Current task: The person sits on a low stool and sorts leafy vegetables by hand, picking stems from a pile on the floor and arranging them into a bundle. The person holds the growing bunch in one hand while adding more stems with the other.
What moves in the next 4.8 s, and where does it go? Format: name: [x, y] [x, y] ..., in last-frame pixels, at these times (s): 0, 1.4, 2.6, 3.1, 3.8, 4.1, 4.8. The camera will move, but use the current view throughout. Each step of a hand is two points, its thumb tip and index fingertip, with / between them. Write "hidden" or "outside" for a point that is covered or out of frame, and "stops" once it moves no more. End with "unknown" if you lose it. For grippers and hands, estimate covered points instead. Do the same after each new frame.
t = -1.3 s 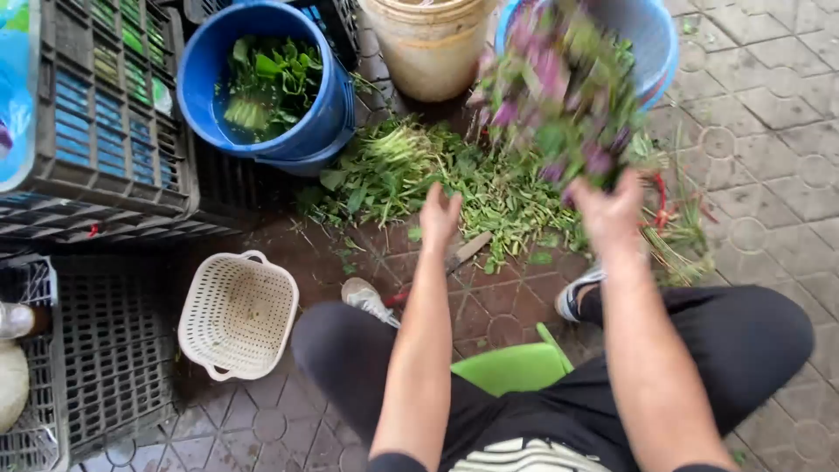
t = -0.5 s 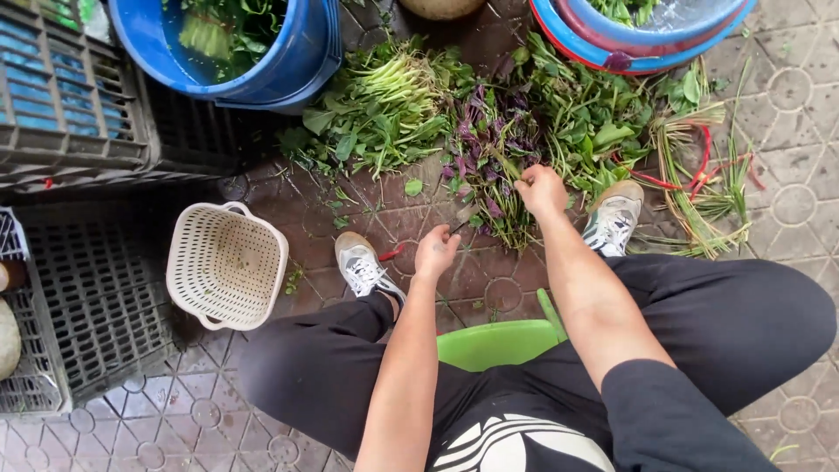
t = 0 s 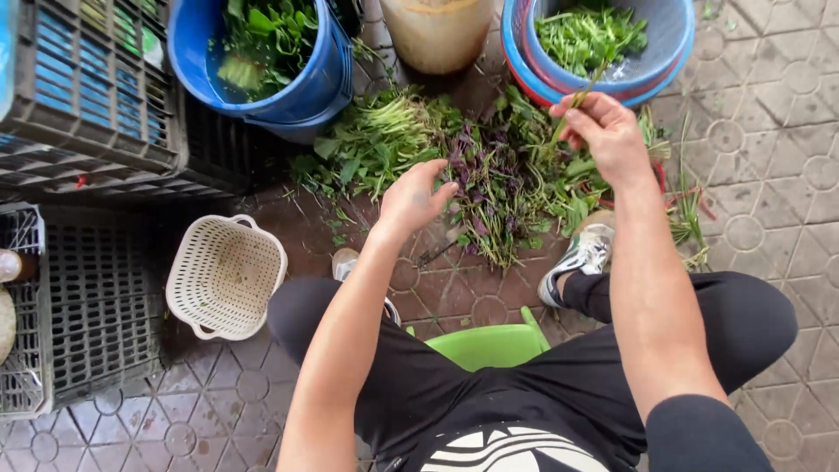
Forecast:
bundle of pale green stems: hidden [399, 220] [431, 235] [410, 186] [411, 206] [396, 212] [424, 208]
left hand: [454, 186]/[444, 162] [398, 234]/[407, 236] [427, 241]/[438, 252] [419, 202]/[428, 198] [420, 212]/[428, 213] [407, 210]/[414, 212] [438, 209]/[440, 216]
right hand: [570, 113]/[566, 101] [577, 192]/[572, 201] [482, 204]/[504, 181] [468, 184]/[465, 181] [491, 222]/[510, 213] [493, 204]/[500, 201] [525, 198]/[514, 189]

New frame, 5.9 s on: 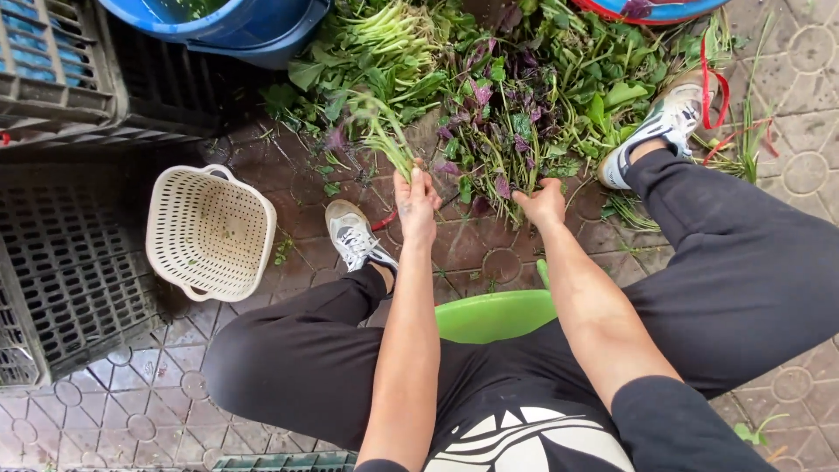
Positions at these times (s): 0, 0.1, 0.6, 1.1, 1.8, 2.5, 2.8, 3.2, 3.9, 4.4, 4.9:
bundle of pale green stems: [391, 144] [397, 151] [432, 172] [417, 155] [422, 168] [395, 170] [386, 169] [401, 183] [421, 182] [401, 181] [413, 175]
left hand: [413, 168]/[417, 160] [415, 171]/[422, 164] [451, 193]/[454, 190] [429, 166]/[439, 162] [448, 169]/[452, 169] [413, 176]/[427, 185] [405, 182]/[420, 184] [423, 182]/[434, 186] [445, 184]/[457, 191] [439, 182]/[440, 184] [447, 184]/[450, 186]
right hand: [515, 193]/[545, 182] [516, 195]/[543, 181] [453, 207]/[452, 200] [530, 196]/[566, 175] [633, 138]/[624, 126] [525, 213]/[529, 213] [504, 209]/[521, 207] [534, 178]/[536, 187] [501, 212]/[492, 213] [470, 225]/[478, 205] [472, 216]/[477, 221]

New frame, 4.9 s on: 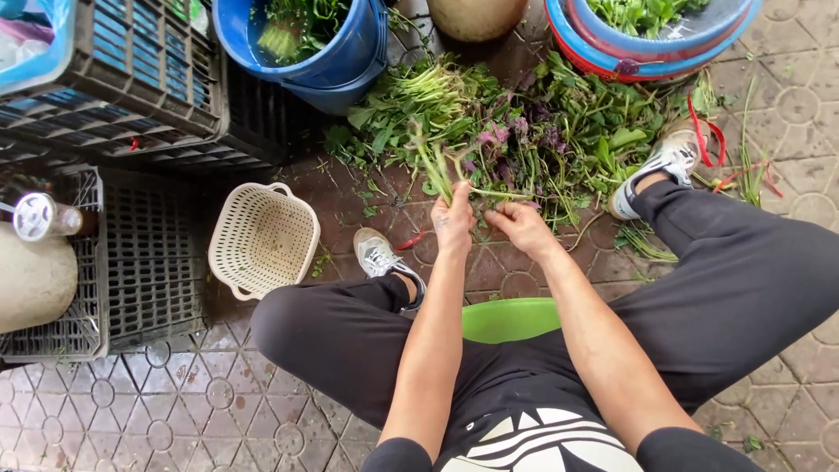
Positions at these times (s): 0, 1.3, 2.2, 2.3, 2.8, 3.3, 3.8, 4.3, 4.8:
bundle of pale green stems: [437, 173] [433, 178] [446, 189] [442, 189] [456, 176] [452, 190] [427, 177] [436, 191] [481, 178]
left hand: [464, 182]/[466, 185] [448, 179]/[457, 183] [472, 183]/[469, 186] [467, 184]/[466, 188] [481, 172]/[481, 185] [488, 195]/[476, 196] [450, 180]/[450, 177] [458, 191]/[460, 194] [503, 197]/[509, 196]
right hand: [485, 213]/[490, 220] [532, 226]/[546, 221] [570, 194]/[566, 205] [564, 194]/[561, 214] [511, 209]/[508, 204] [492, 219]/[495, 209] [550, 224]/[547, 212] [487, 216]/[483, 215] [500, 189]/[496, 186]

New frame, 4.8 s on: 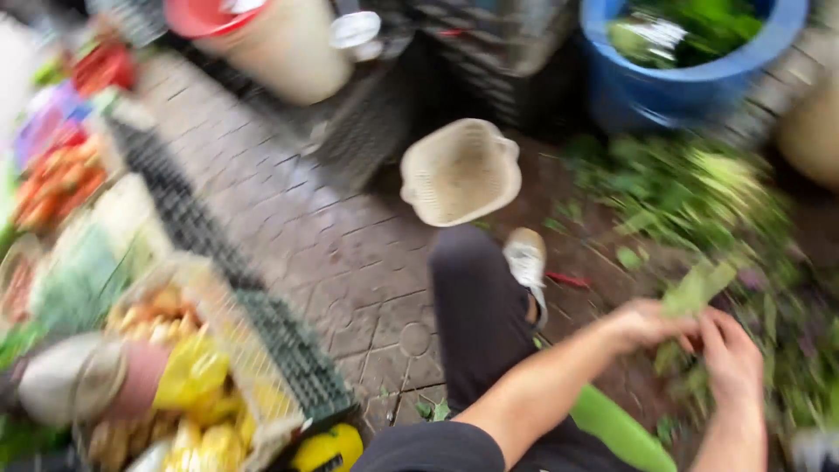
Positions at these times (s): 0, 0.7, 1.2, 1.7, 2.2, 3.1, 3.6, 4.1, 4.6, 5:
bundle of pale green stems: [695, 291] [687, 264] [657, 253] [667, 254] [679, 271] [637, 240] [641, 241] [671, 255] [637, 241] [626, 298]
left hand: [701, 325]/[704, 329] [698, 303]/[699, 314] [682, 269]/[680, 282] [694, 270]/[690, 289] [717, 298]/[711, 301] [648, 256]/[652, 263] [656, 253]/[657, 275] [694, 272]/[691, 297] [676, 258]/[676, 271] [649, 326]/[642, 329]
right hand: [702, 316]/[698, 310] [699, 359]/[722, 369] [744, 396]/[758, 397] [783, 365]/[780, 361] [774, 351]/[763, 342] [665, 379]/[668, 379] [694, 379]/[702, 383] [790, 371]/[781, 362] outside [640, 333]/[643, 328]

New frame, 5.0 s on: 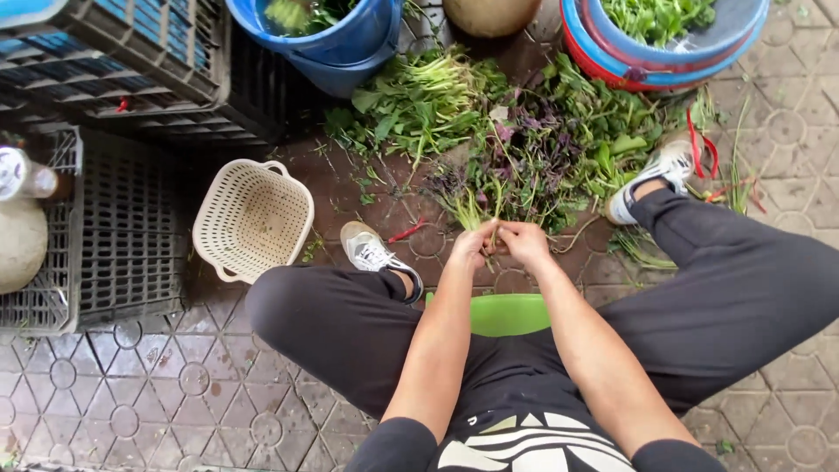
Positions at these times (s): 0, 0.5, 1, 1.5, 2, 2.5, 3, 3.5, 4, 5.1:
heap of purple and green leafy vegetables: [524, 163] [524, 163] [524, 163] [541, 112] [525, 162] stops
bundle of pale green stems: [468, 212] [472, 211] [411, 166] [421, 167] [422, 185] [420, 174] [458, 163] [447, 180] [434, 171] [460, 190]
left hand: [498, 219]/[496, 225] [491, 218]/[486, 224] [438, 172]/[439, 172] [443, 169]/[442, 167] [441, 180]/[447, 185] [445, 167]/[452, 179] [492, 170]/[490, 174] [480, 190]/[473, 201] [461, 181]/[454, 175] [478, 187]/[492, 199]
right hand: [495, 230]/[495, 225] [495, 249]/[488, 240] [506, 210]/[560, 185] [568, 176]/[571, 169] [574, 212]/[592, 209] [552, 170]/[560, 167] [541, 181]/[547, 171] [483, 215]/[491, 209] [525, 250]/[523, 258] [537, 210]/[540, 205]

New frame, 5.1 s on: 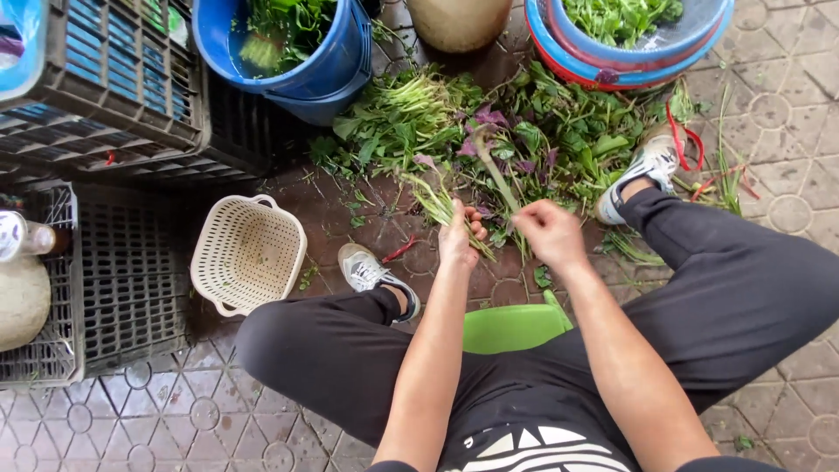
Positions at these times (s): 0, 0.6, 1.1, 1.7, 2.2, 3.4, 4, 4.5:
bundle of pale green stems: [438, 203] [411, 180] [432, 192] [438, 185] [415, 196] [406, 189] [458, 179] [400, 189]
left hand: [455, 199]/[471, 209] [439, 184]/[444, 190] [463, 188]/[464, 199] [474, 185]/[478, 188] [441, 199]/[447, 206] [430, 191]/[443, 199] [489, 188]/[486, 200] [424, 192]/[435, 201]
right hand: [513, 217]/[516, 212] [526, 221]/[530, 216] [555, 172]/[550, 170] [501, 188]/[500, 183] [536, 217]/[539, 212] [522, 213]/[530, 209] [518, 197]/[520, 193] [513, 260]/[524, 264]

